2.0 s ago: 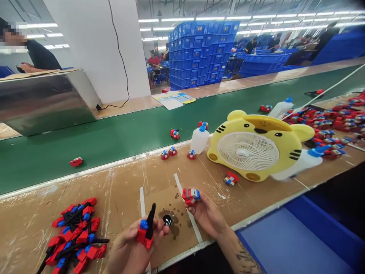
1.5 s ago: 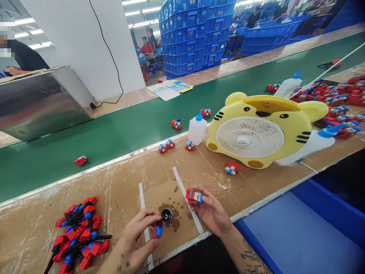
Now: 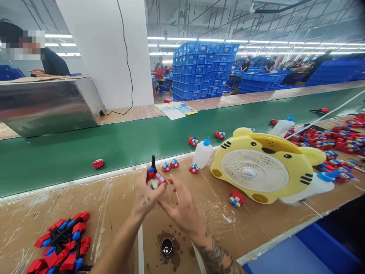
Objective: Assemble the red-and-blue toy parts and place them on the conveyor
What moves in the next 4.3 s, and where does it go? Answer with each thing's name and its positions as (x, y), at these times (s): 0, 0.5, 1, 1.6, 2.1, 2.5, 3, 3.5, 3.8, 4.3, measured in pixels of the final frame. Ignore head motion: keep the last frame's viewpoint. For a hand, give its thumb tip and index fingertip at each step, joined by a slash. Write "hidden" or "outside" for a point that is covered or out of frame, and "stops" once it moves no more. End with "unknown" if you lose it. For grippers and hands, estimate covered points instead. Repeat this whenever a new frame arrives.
red toy robot torso: (158, 182) (173, 163) (185, 147) stops
red-blue toy arm with black rod: (152, 171) (161, 147) (168, 147) stops
red toy robot torso: (98, 163) (98, 163) (102, 165) (141, 193) (194, 212) (200, 221) (210, 234) (206, 231) (191, 234) (178, 229)
red-blue toy arm with black rod: hidden hidden (54, 220) (110, 212) (115, 224) (116, 229) (178, 270) (175, 237) (171, 229) (168, 213)
left hand: (165, 181)/(157, 169) (167, 151)/(162, 146) (77, 219)/(80, 213) (114, 210)/(120, 209) (118, 233)/(126, 218) (127, 231)/(130, 212) (163, 262)/(182, 256) (166, 248)/(171, 227) (167, 238)/(168, 217) (173, 228)/(169, 205)
right hand: (164, 200)/(170, 174) (172, 182)/(171, 175) (100, 165)/(99, 159) (145, 201)/(141, 183) (189, 206)/(190, 193) unknown

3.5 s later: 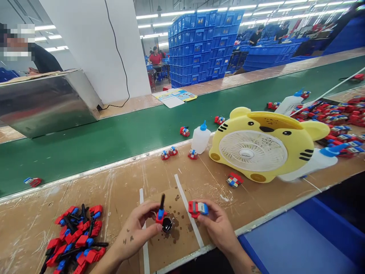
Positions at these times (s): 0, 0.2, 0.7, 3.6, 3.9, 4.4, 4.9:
red toy robot torso: (197, 209) (181, 212) (166, 209) (177, 134) stops
red-blue toy arm with black rod: (160, 215) (153, 209) (153, 195) (176, 130) stops
red toy robot torso: (34, 182) (34, 182) (34, 182) (205, 208) (205, 207) (182, 209) (161, 184)
red-blue toy arm with black rod: hidden hidden hidden hidden (172, 236) (162, 210) (150, 174)
left hand: (162, 225)/(167, 208) (162, 217)/(164, 200) (168, 209)/(166, 189) unknown
right hand: (199, 215)/(198, 202) (184, 218)/(181, 208) (176, 211)/(165, 196) (213, 209)/(202, 198) (213, 210)/(203, 198) (183, 224)/(181, 199) (160, 193)/(162, 173)

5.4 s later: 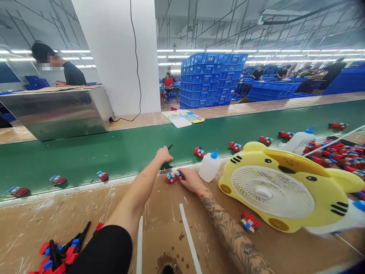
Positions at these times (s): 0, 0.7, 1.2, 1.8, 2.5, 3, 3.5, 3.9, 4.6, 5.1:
red toy robot torso: (189, 183) (205, 154) stops
red-blue toy arm with black rod: (168, 149) (233, 146) stops
red toy robot torso: (179, 176) (196, 232) (191, 251) (210, 254) (202, 262) (188, 266) (186, 197) (176, 151) (209, 152) (209, 152)
red-blue toy arm with black rod: (97, 235) (97, 235) (109, 220) outside (169, 252) (175, 244) (183, 184) (179, 147) (208, 150) (208, 150)
red toy robot torso: (103, 176) (103, 176) (103, 176) (103, 176) (103, 176) (103, 176) (103, 176) (103, 176) (150, 163) (149, 206)
left hand: (173, 153)/(168, 151) (91, 223)/(92, 219) (115, 221)/(115, 214) outside (166, 263)/(171, 243) (174, 255)/(173, 234) (174, 195)/(172, 182) (182, 154)/(177, 151) (128, 174)/(130, 169) (87, 234)/(87, 236)
right hand: (182, 179)/(178, 170) (195, 241)/(195, 221) (191, 264)/(191, 238) (205, 264)/(205, 240) (196, 267)/(195, 250) (188, 261)/(176, 247) (175, 199)/(170, 183) (191, 186)/(194, 171) (152, 166)/(153, 159) (158, 202)/(159, 183)

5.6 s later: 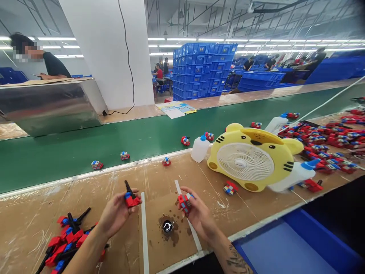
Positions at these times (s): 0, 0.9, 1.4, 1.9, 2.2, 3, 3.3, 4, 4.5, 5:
red toy robot torso: (184, 202) (204, 210) (203, 210) (184, 207) (175, 203) (194, 150) (199, 137) stops
red-blue toy arm with black rod: (131, 198) (173, 221) (178, 234) (168, 208) (164, 195) (170, 136) (198, 134) stops
red toy robot torso: (124, 156) (124, 156) (124, 156) (124, 156) (124, 156) (124, 156) (152, 147) (179, 190) (186, 201) (194, 204)
red-blue toy arm with black rod: hidden hidden hidden hidden hidden hidden hidden (85, 208) (136, 193) (140, 196)
left hand: (130, 193)/(136, 190) (162, 231)/(173, 222) (168, 235)/(179, 237) (169, 221)/(167, 206) (172, 210)/(169, 196) (177, 143)/(173, 140) (145, 151)/(144, 145) (94, 197)/(94, 199) (136, 196)/(138, 195) (139, 203)/(142, 191)
right hand: (190, 197)/(183, 189) (209, 216)/(203, 201) (207, 220)/(201, 202) (190, 217)/(184, 202) (172, 217)/(178, 198) (183, 163)/(183, 162) (157, 145)/(155, 144) (180, 193)/(179, 183) (183, 206)/(181, 195) (194, 210)/(188, 195)

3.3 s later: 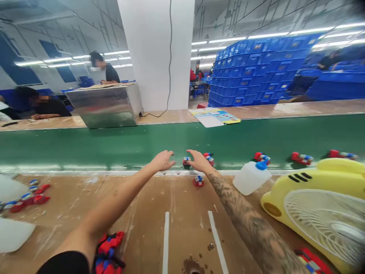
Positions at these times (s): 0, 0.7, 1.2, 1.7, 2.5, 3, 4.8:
red toy robot torso: (186, 161) (229, 239) (231, 259) (236, 270) outside (205, 255) (211, 151)
red-blue toy arm with black rod: hidden (122, 204) (159, 204) (154, 208) (179, 271) (185, 234) (211, 148)
red toy robot torso: (132, 162) (132, 162) (132, 162) (132, 162) (132, 162) (132, 162) (236, 263)
left hand: (176, 162)/(175, 155) (121, 200)/(120, 202) (160, 216)/(162, 215) (163, 226)/(167, 211) outside (204, 273)/(202, 244) unknown
right hand: (191, 159)/(188, 156) (223, 243)/(219, 223) (230, 273)/(222, 245) outside/(235, 252) outside outside/(216, 251) outside/(240, 265)

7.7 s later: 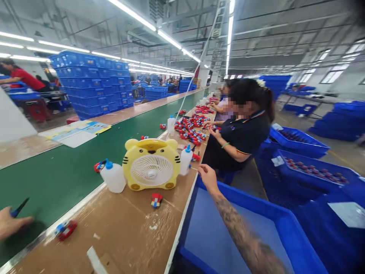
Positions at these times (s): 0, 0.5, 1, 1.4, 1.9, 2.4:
assembled red toy robot with arm: (196, 158) (201, 155) outside outside outside outside
right hand: (195, 167)/(193, 168) (199, 155)/(199, 154) outside outside outside outside

